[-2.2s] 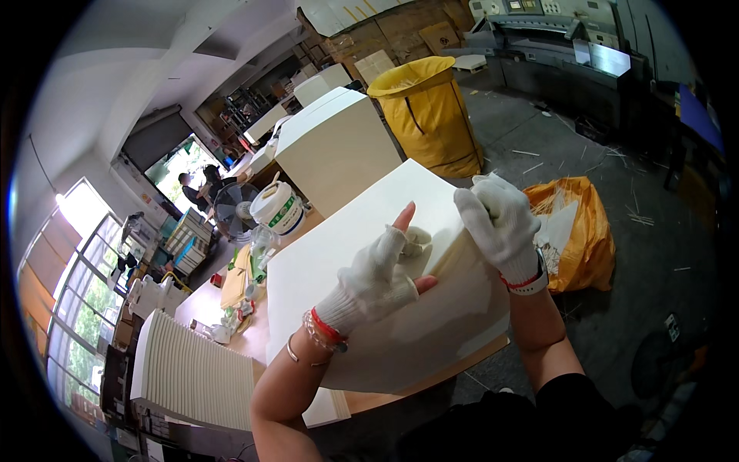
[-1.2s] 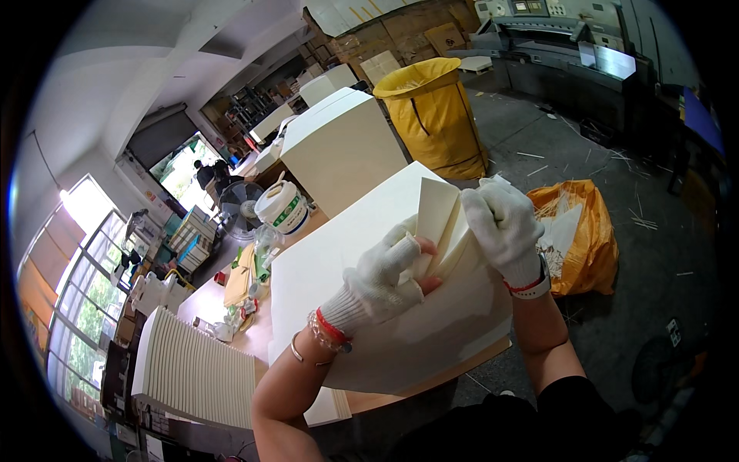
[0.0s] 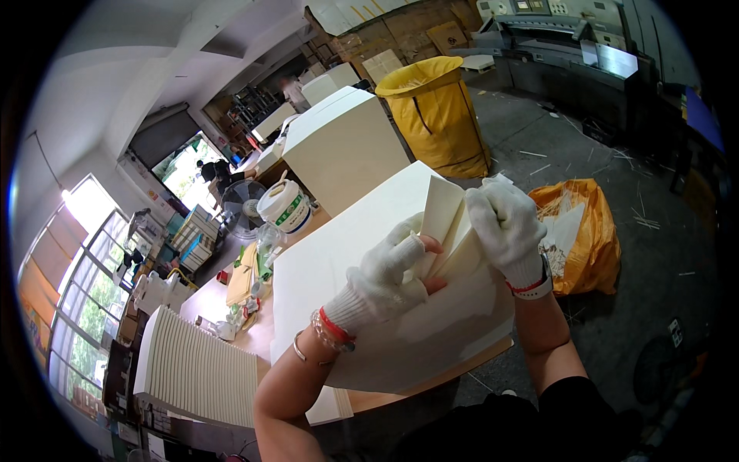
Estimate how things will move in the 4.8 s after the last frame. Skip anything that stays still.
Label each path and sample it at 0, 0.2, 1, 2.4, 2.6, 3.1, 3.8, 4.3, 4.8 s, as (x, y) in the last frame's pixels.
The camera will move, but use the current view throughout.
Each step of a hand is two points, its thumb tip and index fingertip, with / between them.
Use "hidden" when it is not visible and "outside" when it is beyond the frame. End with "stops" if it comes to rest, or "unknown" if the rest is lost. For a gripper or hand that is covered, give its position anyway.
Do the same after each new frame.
batch of white paper sheets: (360, 243) (359, 243) (361, 242) (362, 243) (362, 244) (358, 250) (185, 270) (156, 323) (285, 347)
left hand: (435, 287)/(437, 252) (426, 282)/(444, 244) (433, 282)/(444, 255) (435, 287)/(437, 255) (435, 286)/(438, 254) (437, 275)/(431, 237) (155, 271)/(127, 258) (158, 319)/(132, 312) (325, 348)/(305, 334)
right hand: (471, 213)/(466, 188) (469, 216)/(466, 190) (471, 205)/(473, 199) (472, 215)/(468, 192) (473, 214)/(469, 190) (452, 278)/(441, 258) (316, 372)/(304, 355) (290, 390)/(269, 364) (344, 367)/(340, 359)

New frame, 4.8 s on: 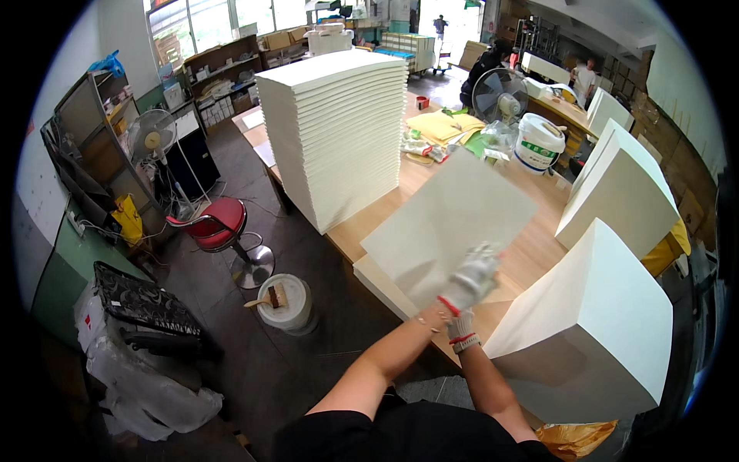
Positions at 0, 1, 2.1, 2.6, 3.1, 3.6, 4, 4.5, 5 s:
batch of white paper sheets: (448, 225) (429, 265) (459, 317) stops
batch of white paper sheets: (624, 306) (624, 306) (624, 306) (632, 293) stops
left hand: (491, 280)/(498, 254) (362, 269)/(361, 270) (626, 359)/(647, 356) (636, 371)/(641, 366) (627, 380)/(641, 360) (629, 379)/(649, 367) (630, 377)/(648, 368) (630, 377)/(646, 371) (630, 376)/(654, 370)
right hand: (455, 295)/(455, 284) (421, 337)/(434, 323) (654, 400)/(654, 396) (669, 365)/(669, 369) (664, 372)/(678, 366) stops

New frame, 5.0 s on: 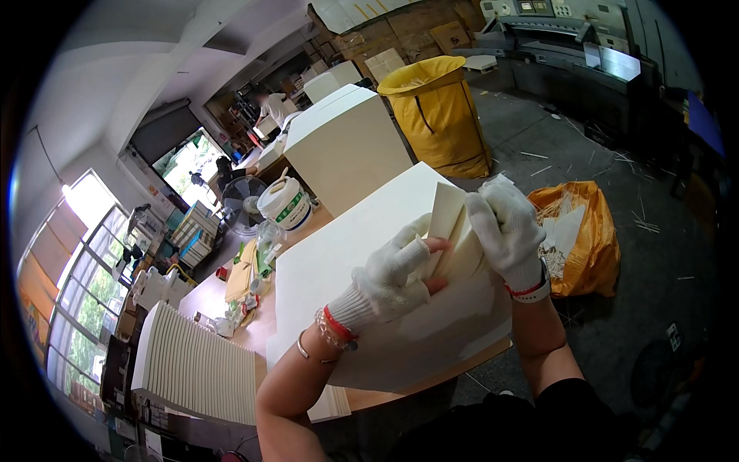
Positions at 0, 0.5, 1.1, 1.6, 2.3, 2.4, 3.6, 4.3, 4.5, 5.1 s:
batch of white paper sheets: (363, 244) (363, 244) (364, 244) (363, 244) (364, 244) (365, 243) (304, 179) (163, 299) (223, 306) (321, 365)
left hand: (435, 285)/(449, 245) (436, 283)/(448, 243) (435, 277)/(447, 249) (437, 281)/(450, 244) (433, 291)/(443, 257) (436, 292)/(444, 257) (285, 218)/(259, 169) (162, 312)/(136, 304) (248, 329)/(212, 315) (300, 413)/(294, 407)
right hand: (469, 220)/(467, 195) (468, 222)/(467, 198) (471, 215)/(465, 198) (471, 215)/(469, 196) (470, 212)/(467, 201) (471, 210)/(468, 200) (344, 363)/(332, 341) (288, 392)/(269, 359) (295, 387)/(286, 360) (355, 391)/(356, 371)

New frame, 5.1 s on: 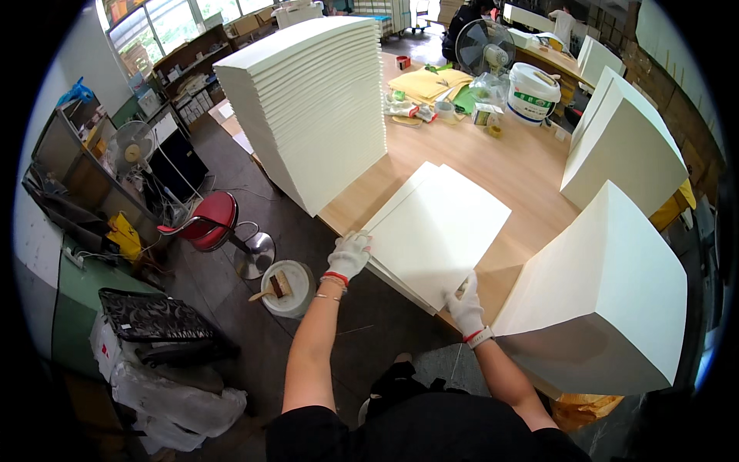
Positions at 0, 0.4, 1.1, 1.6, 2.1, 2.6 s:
batch of white paper sheets: (436, 234) (432, 232) (431, 232) (446, 254) stops
left hand: (367, 249)/(368, 237) (355, 252)/(360, 241) (353, 251)/(353, 248) (438, 208)/(446, 187) (650, 353)/(656, 346) (651, 344)/(654, 338)
right hand: (441, 292)/(458, 276) (429, 312)/(446, 286) (428, 313)/(444, 288) (610, 375)/(607, 371) (672, 366)/(666, 373) (677, 349)/(688, 342)

